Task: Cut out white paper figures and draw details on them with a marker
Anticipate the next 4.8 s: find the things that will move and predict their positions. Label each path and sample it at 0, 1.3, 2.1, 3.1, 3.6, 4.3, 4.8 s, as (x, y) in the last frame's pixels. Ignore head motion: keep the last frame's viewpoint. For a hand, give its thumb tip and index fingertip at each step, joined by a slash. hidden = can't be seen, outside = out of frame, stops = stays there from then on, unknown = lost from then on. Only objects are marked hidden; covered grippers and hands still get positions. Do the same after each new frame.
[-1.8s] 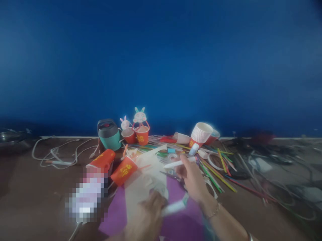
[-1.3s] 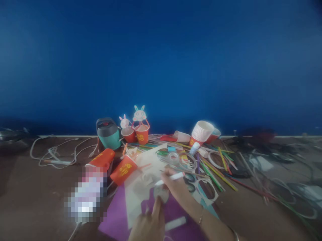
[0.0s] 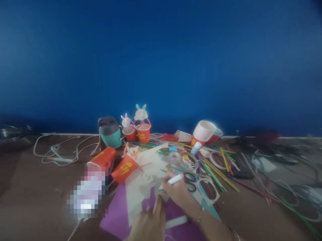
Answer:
white marker with pink end: (172, 181) (171, 183) (171, 183) (171, 182) (171, 182) (171, 182) (178, 177)
right hand: (162, 179)/(166, 186) (162, 180)/(166, 186) (163, 180)/(166, 186) (163, 180)/(167, 186) (163, 180)/(166, 186) (162, 181)/(165, 186) (170, 175)/(173, 181)

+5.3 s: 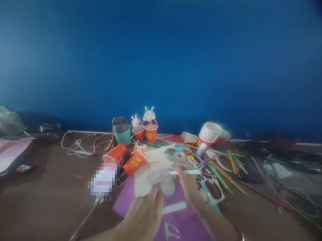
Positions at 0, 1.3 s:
white marker with green end: (174, 208) (107, 196)
smartphone with lit screen: (105, 179) (109, 173)
left hand: (152, 204)/(157, 205) (100, 197)/(99, 202)

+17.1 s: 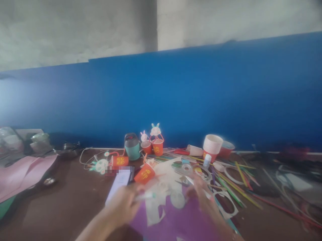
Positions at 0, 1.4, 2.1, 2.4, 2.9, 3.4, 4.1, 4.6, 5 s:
white marker with green end: (144, 196) outside stops
left hand: (135, 201)/(144, 195) (177, 221)/(183, 210) stops

